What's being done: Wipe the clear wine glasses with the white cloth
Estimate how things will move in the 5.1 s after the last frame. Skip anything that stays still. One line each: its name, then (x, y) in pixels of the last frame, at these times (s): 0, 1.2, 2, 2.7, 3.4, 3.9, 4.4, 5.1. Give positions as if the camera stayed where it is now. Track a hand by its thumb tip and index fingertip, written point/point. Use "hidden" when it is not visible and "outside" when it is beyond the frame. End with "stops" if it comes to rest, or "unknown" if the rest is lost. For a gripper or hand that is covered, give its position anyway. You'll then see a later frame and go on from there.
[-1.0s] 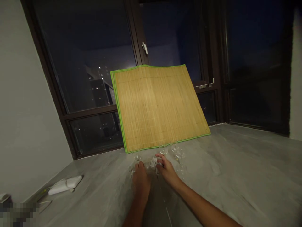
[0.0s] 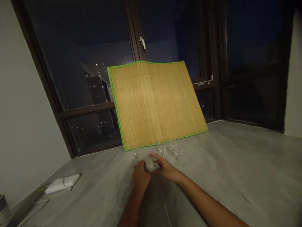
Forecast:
white cloth: (151, 165) (156, 158) (153, 163) (154, 164) (153, 168) (155, 174) (154, 174) (151, 173)
left hand: (145, 171)/(147, 168) (152, 164)/(148, 157) (145, 156)/(149, 158) (130, 155)/(139, 156) (140, 156)/(139, 155) (147, 158)/(150, 158) (147, 157)/(153, 159) (140, 160)/(140, 160)
right hand: (154, 174)/(149, 155) (157, 155)/(159, 145) (157, 161)/(157, 145) (154, 163)/(156, 155) (154, 163)/(155, 151) (153, 166)/(156, 147) (152, 166)/(154, 148) (152, 165)/(157, 151)

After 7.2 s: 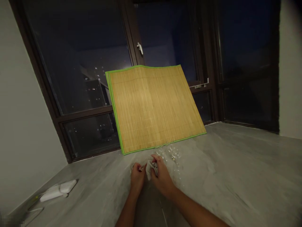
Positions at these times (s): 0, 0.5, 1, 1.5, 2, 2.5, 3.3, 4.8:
white cloth: (151, 168) (154, 165) (156, 164) (155, 166) (151, 171) (148, 174) (145, 172) (142, 172)
left hand: (146, 165)/(141, 169) (133, 162)/(138, 168) (135, 164)/(139, 170) (136, 164)/(141, 170) (133, 167)/(137, 168) (137, 165)/(141, 169) (137, 163)/(139, 168) (142, 162)/(144, 167)
right hand: (154, 169)/(151, 156) (155, 167)/(153, 156) (157, 164)/(156, 157) (156, 166)/(155, 158) (151, 171)/(149, 158) (150, 184)/(145, 159) (146, 180)/(143, 159) (150, 182)/(140, 177)

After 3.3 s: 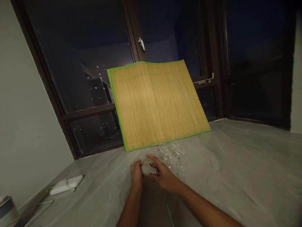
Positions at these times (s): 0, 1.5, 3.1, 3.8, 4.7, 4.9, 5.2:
white cloth: (149, 168) (146, 169) (191, 146) stops
clear wine glass: (145, 166) (145, 166) hidden (171, 162) (171, 162) (170, 162) (167, 161)
right hand: (149, 176)/(146, 156) (153, 178)/(144, 173) (195, 146)/(193, 141) stops

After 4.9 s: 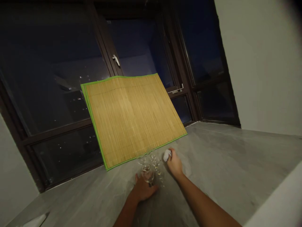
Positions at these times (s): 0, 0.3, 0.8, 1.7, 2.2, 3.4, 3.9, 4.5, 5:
clear wine glass: (148, 177) (146, 175) (136, 178) (107, 190) (100, 197) (93, 206) stops
clear wine glass: (143, 166) (144, 166) (135, 166) (111, 178) (107, 181) (105, 186) stops
left hand: (158, 187)/(154, 171) (156, 184)/(154, 172) (146, 189)/(145, 176) (119, 198)/(121, 186) (110, 209)/(114, 194) outside/(96, 216) unknown

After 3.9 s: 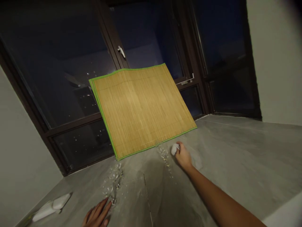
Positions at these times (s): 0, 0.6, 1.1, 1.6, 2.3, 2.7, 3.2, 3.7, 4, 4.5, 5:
clear wine glass: (109, 189) (109, 189) (109, 189) (109, 189) (109, 189) (109, 189) (109, 189) (109, 189) (109, 189) (107, 195) (156, 175)
clear wine glass: (165, 155) (165, 155) (164, 156) (156, 157) (132, 167) (130, 169) stops

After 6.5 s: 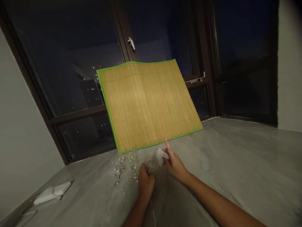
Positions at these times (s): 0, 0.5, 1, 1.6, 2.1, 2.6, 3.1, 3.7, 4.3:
white cloth: (161, 156) (162, 156) (159, 163) (164, 153) (159, 161) (157, 165) (160, 160) (159, 163) (159, 167)
left hand: (149, 172)/(150, 170) (149, 171)/(151, 170) (146, 172)/(146, 167) (154, 174)/(151, 164) (159, 168)/(153, 161) (158, 172)/(153, 162) (158, 167)/(155, 161) (148, 161)/(151, 160) (147, 165)/(158, 161)
right hand: (165, 158)/(166, 140) (164, 159)/(170, 139) (161, 162)/(162, 143) (165, 156)/(166, 142) (161, 160)/(160, 144) (163, 167)/(154, 150) (159, 161)/(158, 145) (159, 164)/(160, 146) (158, 174)/(159, 152)

